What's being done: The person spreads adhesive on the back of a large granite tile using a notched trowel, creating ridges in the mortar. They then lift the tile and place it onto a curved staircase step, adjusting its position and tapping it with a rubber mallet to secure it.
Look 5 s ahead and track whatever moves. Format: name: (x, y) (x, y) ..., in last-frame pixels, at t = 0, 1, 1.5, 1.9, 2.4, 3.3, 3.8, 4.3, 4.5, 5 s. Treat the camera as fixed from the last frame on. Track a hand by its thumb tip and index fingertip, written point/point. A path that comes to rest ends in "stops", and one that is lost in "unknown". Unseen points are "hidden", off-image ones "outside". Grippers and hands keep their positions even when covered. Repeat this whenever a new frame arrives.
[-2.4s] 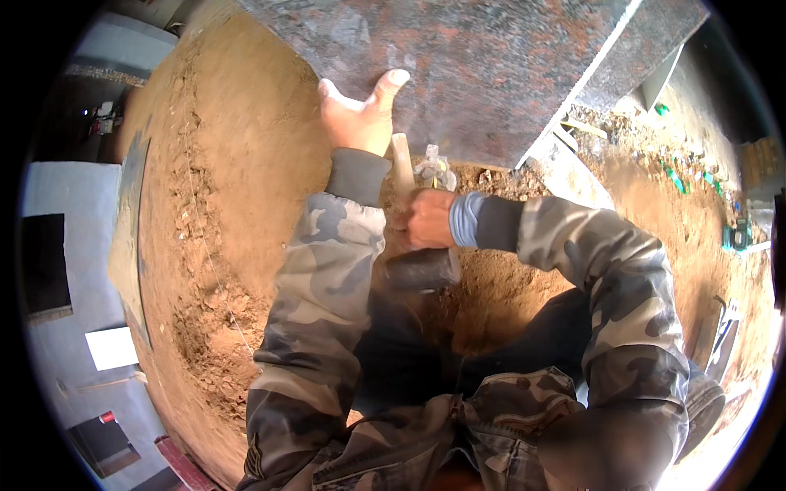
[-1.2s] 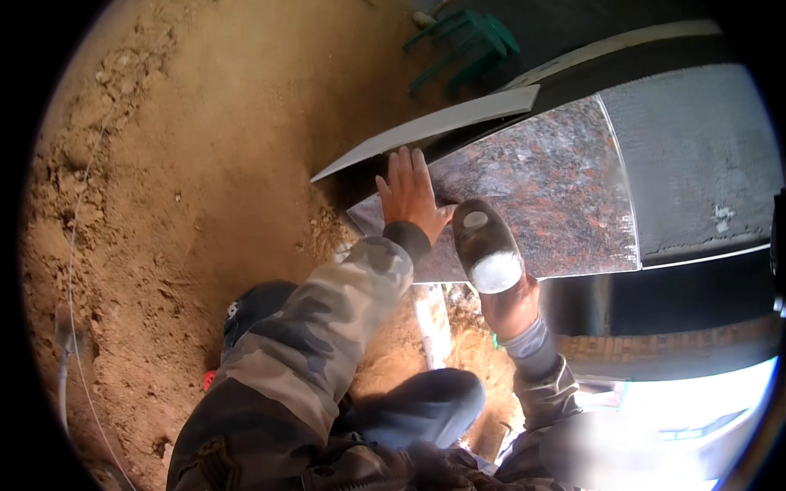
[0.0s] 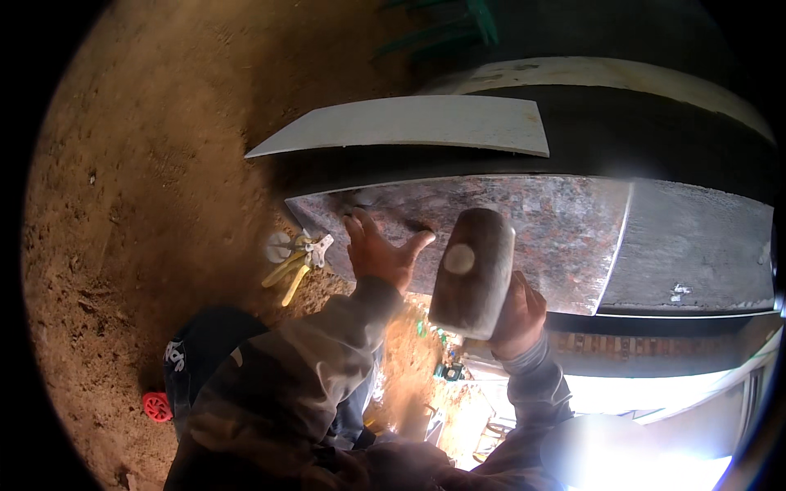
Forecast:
rubber mallet with wooden handle: (476, 276) (571, 245) (571, 241) (418, 235) (340, 241) (301, 243) (320, 246) (378, 246) (389, 258) (470, 260)
left hand: (427, 235)/(355, 208) (427, 235)/(354, 207) (431, 227)/(360, 201) (454, 272)/(404, 236) (472, 286)/(458, 261) (470, 281)/(458, 260) (460, 278)/(448, 258) (456, 287)/(440, 257) (459, 293)/(438, 259) (459, 287)/(430, 240)
right hand: (486, 283)/(498, 259) (544, 284)/(569, 262) (551, 286)/(574, 264) (444, 260)/(451, 234) (373, 258)/(365, 240) (329, 242)/(336, 228) (349, 259)/(347, 236) (413, 258)/(412, 225) (423, 281)/(424, 250) (488, 288)/(506, 253)

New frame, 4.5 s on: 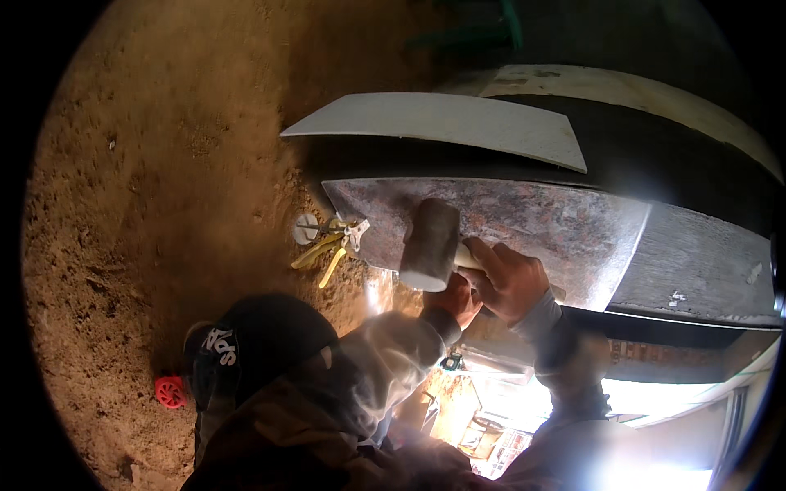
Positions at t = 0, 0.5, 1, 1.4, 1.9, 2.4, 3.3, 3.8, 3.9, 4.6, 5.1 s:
rubber mallet with wooden handle: (440, 248) (513, 255) (520, 247) (503, 281) (507, 296) (510, 296) (343, 293) (348, 280) (355, 272) (350, 285) (319, 325)
left hand: (487, 284)/(471, 252) (489, 279)/(467, 234) (457, 265)/(443, 222) (431, 237)/(447, 205) (437, 233)/(451, 214) (434, 237)/(446, 208) (440, 236)/(434, 176) (447, 241)/(428, 174) (446, 240)/(433, 175) (446, 247)/(433, 190) (442, 252)/(442, 198)
right hand: (469, 271)/(473, 243) (525, 281)/(544, 251) (514, 283)/(534, 266) (495, 306)/(503, 299) (490, 318)/(500, 310) (494, 316)/(501, 309) (349, 311)/(346, 309) (354, 295)/(353, 289) (354, 293)/(354, 287) (354, 304)/(355, 302) (328, 339)/(330, 334)

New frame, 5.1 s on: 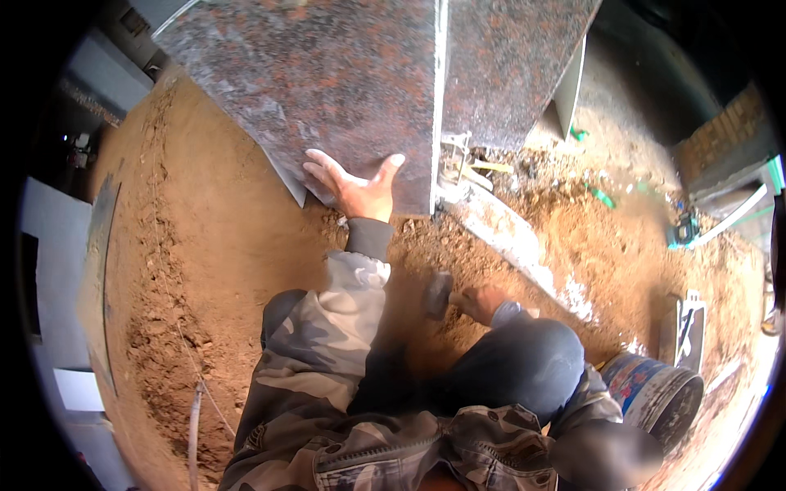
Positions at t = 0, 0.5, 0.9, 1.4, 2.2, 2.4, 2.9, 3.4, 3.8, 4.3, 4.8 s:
rubber mallet with wooden handle: (442, 297) (469, 265) (466, 258) (473, 246) (481, 235) (468, 204) (382, 120) (414, 179) (509, 292) (497, 379) (409, 366)
left hand: (400, 158)/(307, 152) (420, 146)/(320, 131) (469, 36)/outside (449, 78)/(363, 3) (379, 70)/(271, 33) (397, 130)/(308, 91) (379, 131)/(317, 94) (376, 163)/(329, 118) (307, 382)/(275, 349) (296, 478)/(284, 443) (221, 459)/(207, 425)
right hand: (457, 306)/(466, 299) (483, 282)/(493, 269) (471, 281)/(484, 273) (478, 271)/(490, 265) (488, 259)/(500, 260) (480, 236)/(490, 209) (407, 160)/(434, 138) (438, 199)/(456, 173) (539, 324)/(549, 304) (521, 424)/(539, 388) (438, 444)/(479, 407)

